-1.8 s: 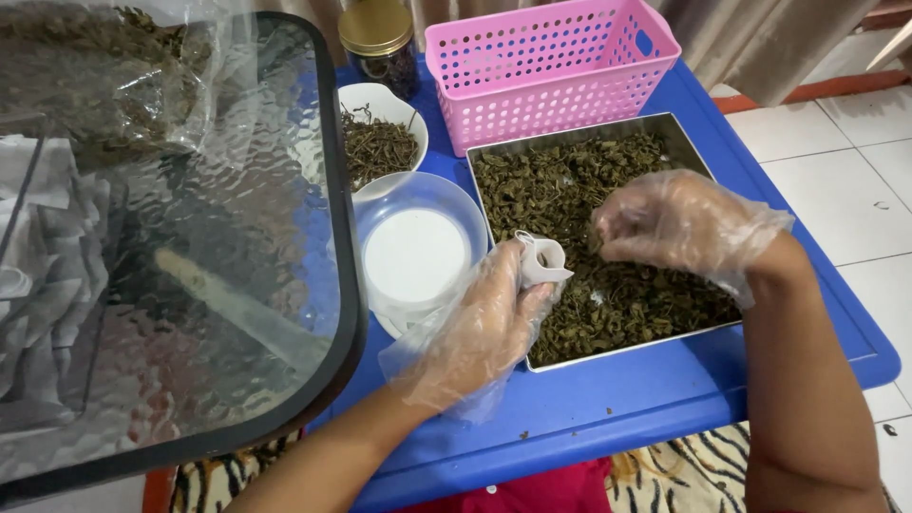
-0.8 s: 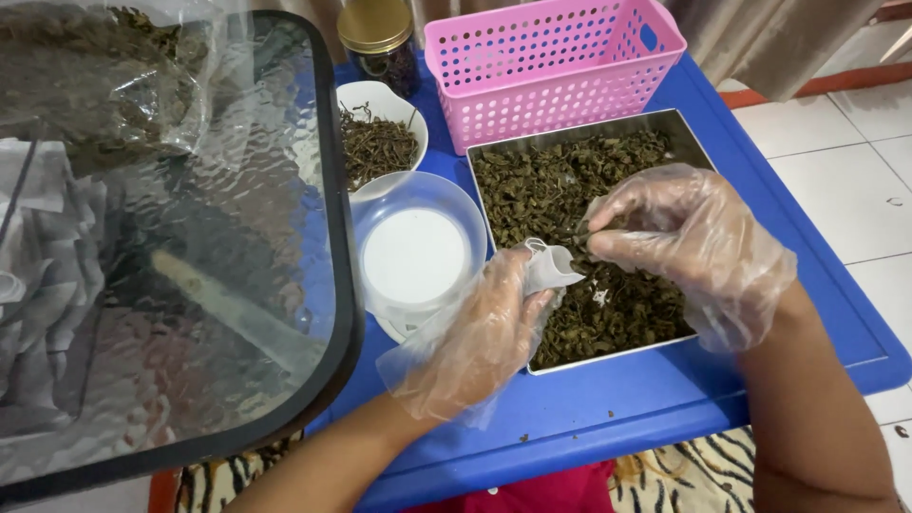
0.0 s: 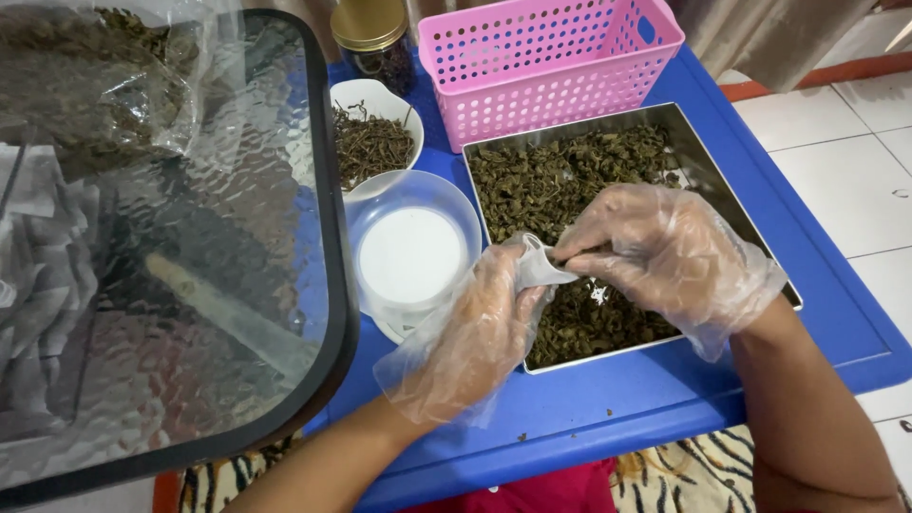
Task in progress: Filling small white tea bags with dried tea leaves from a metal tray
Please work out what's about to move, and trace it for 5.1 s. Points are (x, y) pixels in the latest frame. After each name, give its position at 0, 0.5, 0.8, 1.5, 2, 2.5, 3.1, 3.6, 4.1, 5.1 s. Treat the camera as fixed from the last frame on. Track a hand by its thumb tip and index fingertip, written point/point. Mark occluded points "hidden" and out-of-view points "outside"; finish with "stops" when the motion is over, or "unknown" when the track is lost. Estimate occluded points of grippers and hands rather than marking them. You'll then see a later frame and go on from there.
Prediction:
small white drawstring tea bag: (540, 266) (543, 267) (540, 265) (543, 270) (538, 266) (525, 253) (534, 269) (535, 260) (519, 268) (523, 246)
left hand: (539, 285)/(533, 246) (541, 289)/(537, 255) (540, 287)/(534, 251) (545, 292)/(540, 265) (537, 289)/(532, 258) (528, 271)/(530, 239) (554, 293)/(538, 272) (535, 279)/(523, 258) (514, 267)/(529, 273) (532, 274)/(523, 233)
right hand: (570, 264)/(559, 251) (584, 231)/(581, 214) (587, 266)/(590, 214) (529, 174)/(528, 176) (410, 96)/(402, 61) (553, 264)/(541, 226) (554, 253)/(552, 242) (557, 236)/(553, 234) (541, 279)/(547, 245) (552, 251)/(565, 231)

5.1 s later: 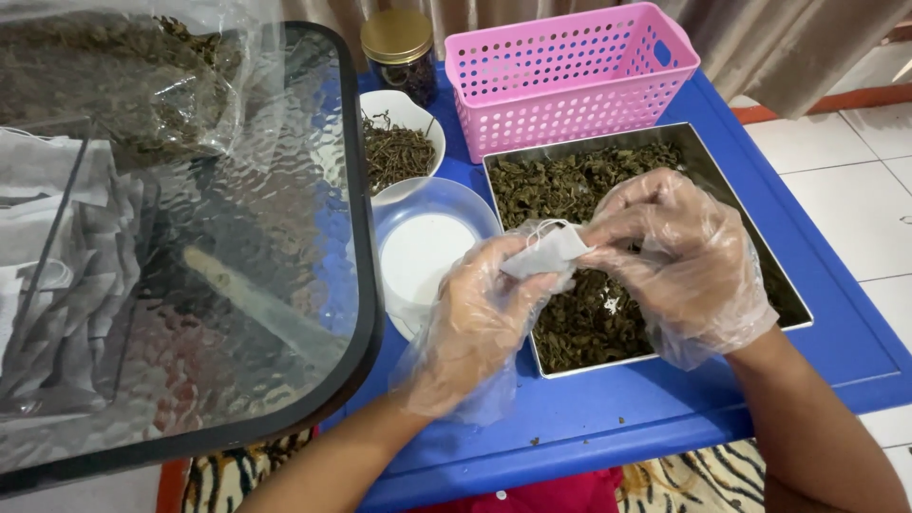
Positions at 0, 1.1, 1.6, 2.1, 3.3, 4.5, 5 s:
small white drawstring tea bag: (547, 252) (552, 257) (561, 260) (555, 264) (563, 279) (550, 293) (568, 270)
left hand: (556, 278)/(546, 240) (558, 275)/(565, 242) (565, 292)/(553, 236) (562, 295)/(544, 237) (556, 303)/(557, 257) (536, 271)/(539, 272) (566, 294)/(564, 264)
right hand: (575, 258)/(588, 239) (573, 278)/(575, 256) (566, 275)/(581, 254) (608, 285)/(615, 273) (577, 268)/(580, 267) (558, 324)/(553, 302) (593, 260)/(592, 255)

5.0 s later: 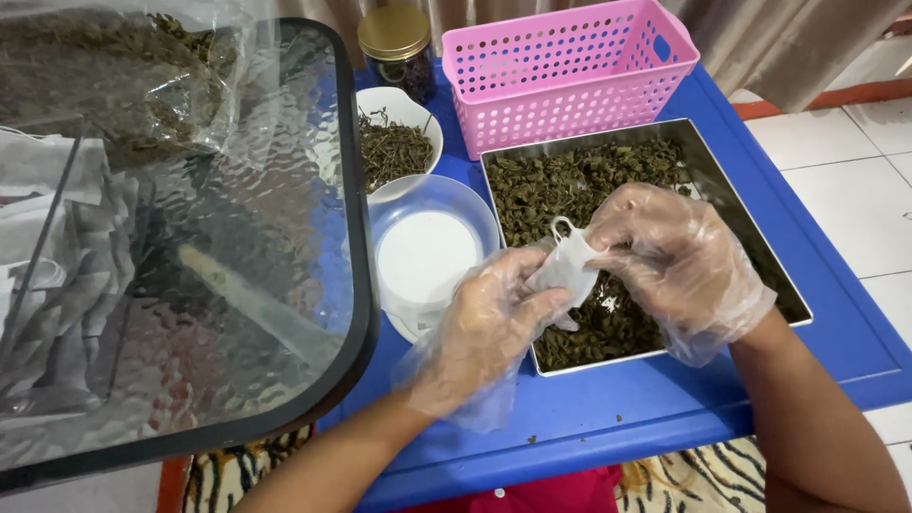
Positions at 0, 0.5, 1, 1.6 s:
small white drawstring tea bag: (566, 268) (551, 264) (556, 269) (556, 286)
left hand: (564, 293)/(562, 262) (563, 284)/(555, 283) (565, 288)/(549, 271) (548, 279)/(543, 270)
right hand: (590, 258)/(590, 253) (573, 267)/(582, 255) (574, 271)/(571, 229) (557, 288)/(561, 269)

